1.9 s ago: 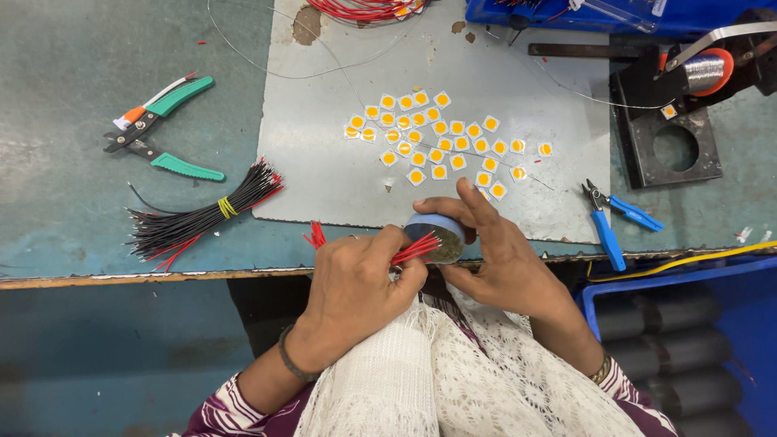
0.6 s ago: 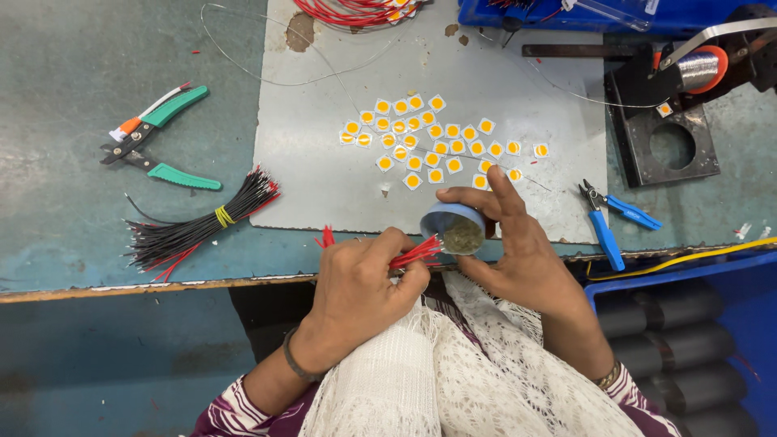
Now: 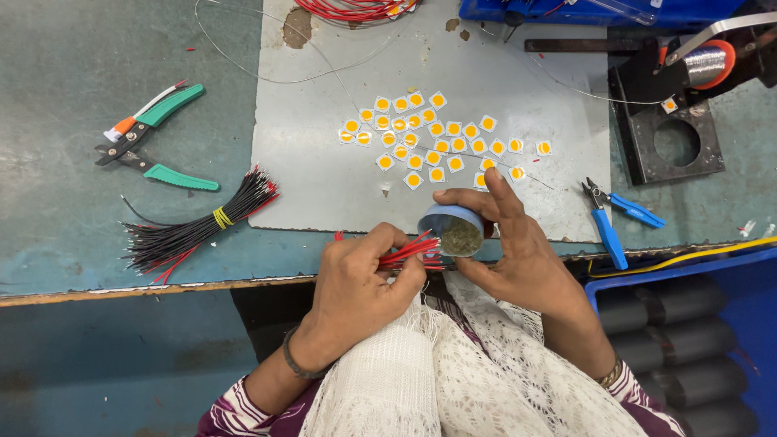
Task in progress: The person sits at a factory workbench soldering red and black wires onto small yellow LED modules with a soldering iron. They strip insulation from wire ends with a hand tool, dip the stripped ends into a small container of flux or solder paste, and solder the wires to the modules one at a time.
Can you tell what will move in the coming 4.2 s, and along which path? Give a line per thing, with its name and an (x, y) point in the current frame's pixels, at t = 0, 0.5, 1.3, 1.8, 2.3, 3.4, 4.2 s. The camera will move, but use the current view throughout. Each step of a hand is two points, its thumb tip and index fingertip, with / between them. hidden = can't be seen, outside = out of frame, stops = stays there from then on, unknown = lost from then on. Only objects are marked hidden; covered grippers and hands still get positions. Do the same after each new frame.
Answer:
bundle of red wires: (396, 255) (393, 253) (399, 251) (400, 251) (397, 250) (399, 248) (275, 226)
small blue flux container: (452, 229) (450, 229) (446, 239) (446, 239) (457, 229) (444, 239) (524, 173)
left hand: (416, 255)/(403, 255) (415, 256)/(396, 259) (419, 251)/(402, 245) (421, 251)/(402, 244) (423, 251)/(407, 253) (411, 258)/(403, 259) (294, 220)/(289, 222)
right hand: (451, 257)/(493, 169) (448, 255)/(494, 167) (447, 267)/(484, 180) (445, 265)/(485, 178) (460, 258)/(505, 166) (442, 266)/(491, 178) (498, 206)/(594, 114)

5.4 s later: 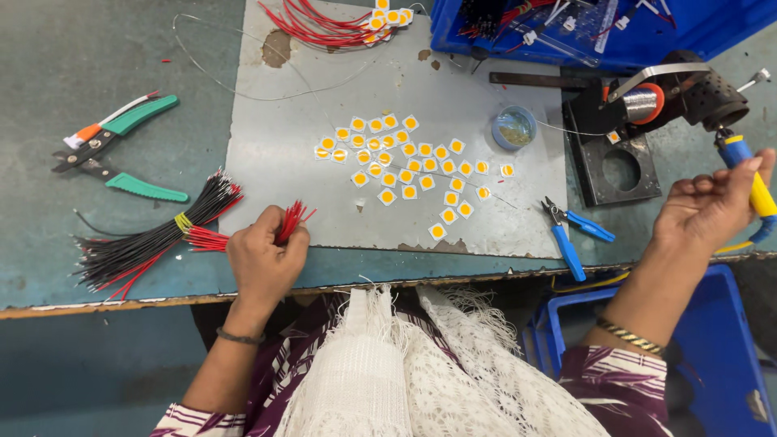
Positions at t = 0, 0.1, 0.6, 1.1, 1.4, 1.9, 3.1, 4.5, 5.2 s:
bundle of red wires: (249, 235) (248, 236) (267, 235) (325, 224) (321, 247) (322, 252) (343, 253) (342, 249) (343, 239)
yellow and blue soldering iron: (741, 161) (738, 159) (737, 241) (459, 195) (449, 199) (417, 204) (464, 217) (505, 265) (530, 254)
yellow LED module: (448, 215) (448, 215) (448, 215) (448, 215) (433, 228) hidden (448, 231) stops
left hand: (297, 225)/(285, 234) (298, 225)/(286, 234) (314, 219)/(304, 225) (373, 226)/(373, 199) (376, 251)/(374, 234) (377, 260)/(373, 246) (393, 265)/(396, 240) (395, 266)/(395, 244) (393, 257)/(394, 236)
right hand: (766, 156)/outside (760, 145)/(775, 130) (746, 252)/(751, 252) (455, 226)/(471, 197) (441, 237)/(459, 209) (421, 245)/(423, 218) (469, 244)/(482, 210) (512, 264)/(512, 257) (529, 245)/(525, 234)

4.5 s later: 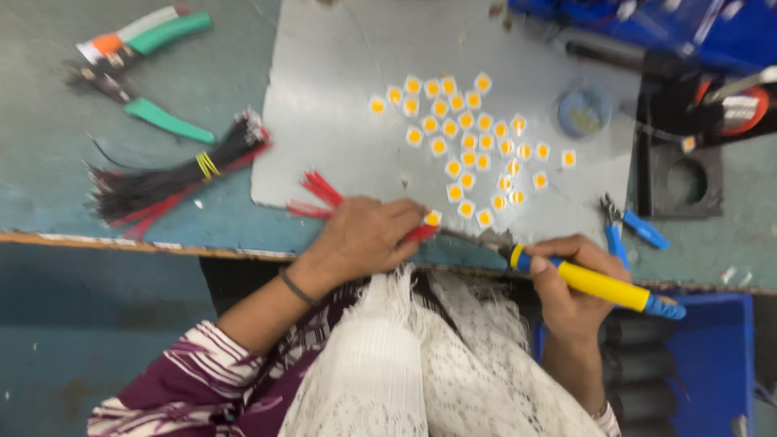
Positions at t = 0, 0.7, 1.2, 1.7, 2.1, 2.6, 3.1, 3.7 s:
bundle of red wires: (362, 216) (364, 206) (363, 216) (364, 217) (364, 218) (332, 201) (344, 199) (362, 210)
yellow and blue soldering iron: (552, 268) (564, 251) (560, 269) (550, 264) (572, 264) (495, 196) (479, 190) (481, 196)
yellow LED module: (433, 218) (433, 218) (433, 218) (433, 218) (432, 219) (396, 141) stops
yellow LED module: (486, 218) (486, 218) (486, 218) (486, 218) (486, 218) (465, 210) (439, 206) (436, 213)
left hand: (415, 242)/(418, 220) (414, 232)/(418, 211) (417, 240)/(419, 215) (418, 242)/(419, 217) (416, 242)/(419, 218) (387, 188)/(379, 173) (401, 198)/(398, 181) (415, 229)/(411, 219)
right hand: (540, 260)/(540, 253) (558, 242)/(556, 231) (554, 255)/(551, 244) (544, 252)/(540, 241) (571, 252)/(568, 239) (471, 217)/(471, 198) (440, 216)/(457, 190) (443, 219)/(462, 194)

